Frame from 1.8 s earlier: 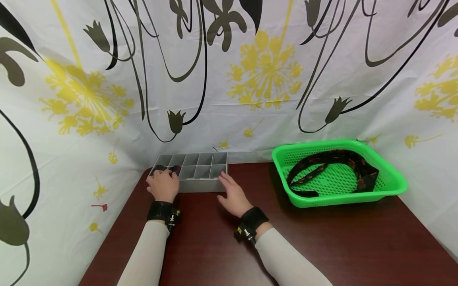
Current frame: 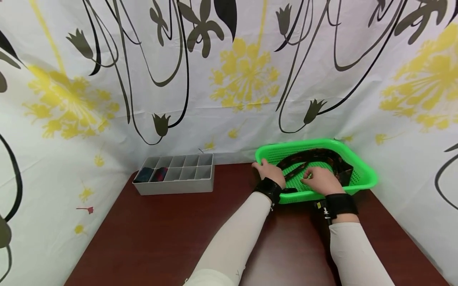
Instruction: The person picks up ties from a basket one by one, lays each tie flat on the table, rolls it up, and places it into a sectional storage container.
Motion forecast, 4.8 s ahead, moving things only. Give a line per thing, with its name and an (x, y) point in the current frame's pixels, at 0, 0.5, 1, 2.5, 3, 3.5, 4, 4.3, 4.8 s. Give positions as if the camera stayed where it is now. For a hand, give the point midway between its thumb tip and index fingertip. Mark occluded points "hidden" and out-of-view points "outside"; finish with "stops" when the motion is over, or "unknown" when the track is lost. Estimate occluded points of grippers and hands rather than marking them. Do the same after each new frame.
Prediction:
dark tie with orange flowers: (319, 156) (319, 157) (319, 157) (266, 180) (248, 181) (231, 184) (211, 225) (218, 226) (226, 224)
left hand: (282, 183) (283, 184) (281, 185) (241, 196) (208, 182) (166, 190) (150, 216) (143, 215) (142, 218)
right hand: (306, 180) (307, 179) (307, 179) (270, 178) (276, 181) (297, 179) (268, 229) (289, 231) (307, 228)

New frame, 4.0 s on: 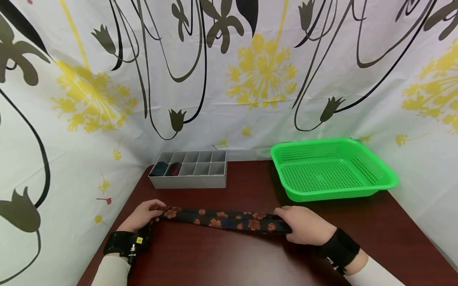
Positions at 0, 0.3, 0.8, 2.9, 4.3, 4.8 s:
dark tie with orange flowers: (226, 220) (233, 222) (241, 220) (273, 213) stops
left hand: (166, 210) (159, 208) (159, 212) (176, 208) (173, 211) (173, 210)
right hand: (283, 227) (304, 229) (324, 227) (382, 213) (377, 210) (309, 246)

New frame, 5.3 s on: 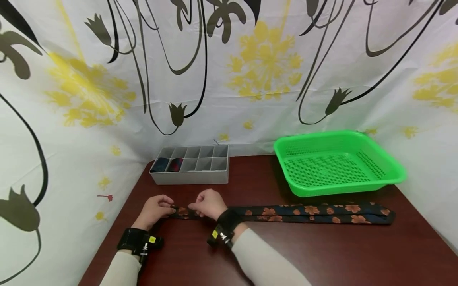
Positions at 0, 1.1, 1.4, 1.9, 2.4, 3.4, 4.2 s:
dark tie with orange flowers: (279, 213) (285, 214) (284, 213) (284, 213) (283, 213) (288, 213) (291, 214)
left hand: (175, 209) (186, 201) (183, 206) (178, 208) (174, 206) (189, 207) (190, 211)
right hand: (196, 212) (202, 214) (202, 214) (201, 215) (202, 218) (203, 214) (207, 214)

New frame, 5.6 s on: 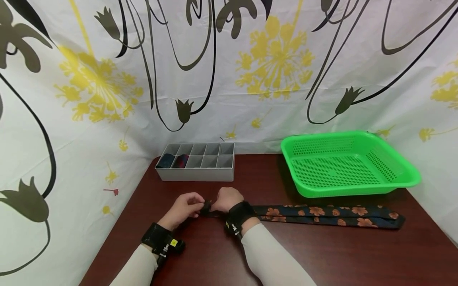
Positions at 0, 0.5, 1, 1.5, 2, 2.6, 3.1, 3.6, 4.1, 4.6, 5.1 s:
dark tie with orange flowers: (299, 214) (306, 216) (304, 215) (304, 215) (305, 218) (303, 218) (307, 218) (314, 218) (319, 218) (318, 217) (313, 217)
left hand: (206, 206) (216, 209) (213, 207) (215, 203) (224, 205) (219, 207) (224, 208) (242, 209) (247, 210) (246, 210) (234, 208)
right hand: (217, 211) (225, 212) (228, 212) (231, 211) (233, 213) (236, 214) (238, 213) (250, 211) (258, 212) (256, 213) (259, 216)

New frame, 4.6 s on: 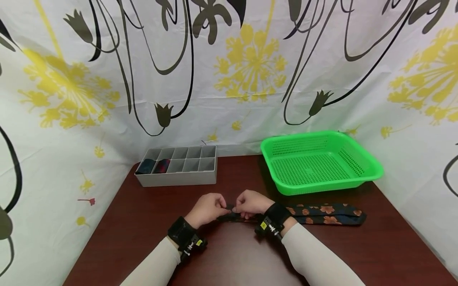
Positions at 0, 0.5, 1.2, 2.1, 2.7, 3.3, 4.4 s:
dark tie with orange flowers: (296, 213) (292, 213) (235, 210) (250, 210) (237, 210) stops
left hand: (229, 211) (217, 210) (232, 205) (253, 209) (235, 216) (237, 216) (239, 215)
right hand: (239, 214) (241, 216) (246, 214) (259, 211) (244, 210) (243, 218) (246, 212)

